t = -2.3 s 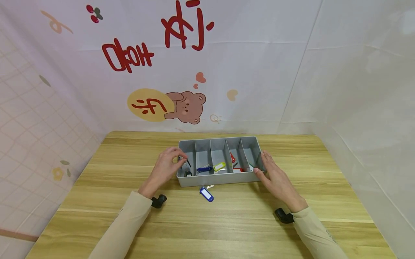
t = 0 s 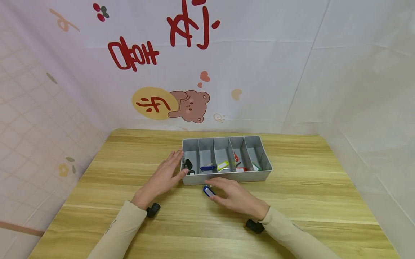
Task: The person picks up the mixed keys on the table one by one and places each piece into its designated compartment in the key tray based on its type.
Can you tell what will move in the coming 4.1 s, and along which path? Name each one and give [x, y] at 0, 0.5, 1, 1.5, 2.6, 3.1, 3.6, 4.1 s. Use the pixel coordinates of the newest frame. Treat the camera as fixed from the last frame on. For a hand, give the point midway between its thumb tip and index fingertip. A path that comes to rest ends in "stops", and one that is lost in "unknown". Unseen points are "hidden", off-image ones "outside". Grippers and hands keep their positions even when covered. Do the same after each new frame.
key with blue tag: [209, 191] [209, 192] [215, 194] [220, 200] [226, 200] [227, 192] [221, 176] [216, 167]
right hand: [208, 190] [204, 192] [212, 194] [215, 195] [222, 192] [225, 187] [221, 173] [216, 162]

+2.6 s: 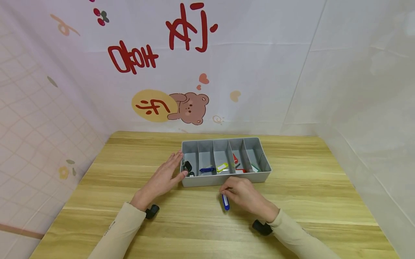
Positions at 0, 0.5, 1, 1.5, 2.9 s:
key with blue tag: [226, 201] [227, 193] [220, 178] [215, 168] [206, 171]
right hand: [222, 193] [224, 188] [220, 175] [215, 164] [206, 166]

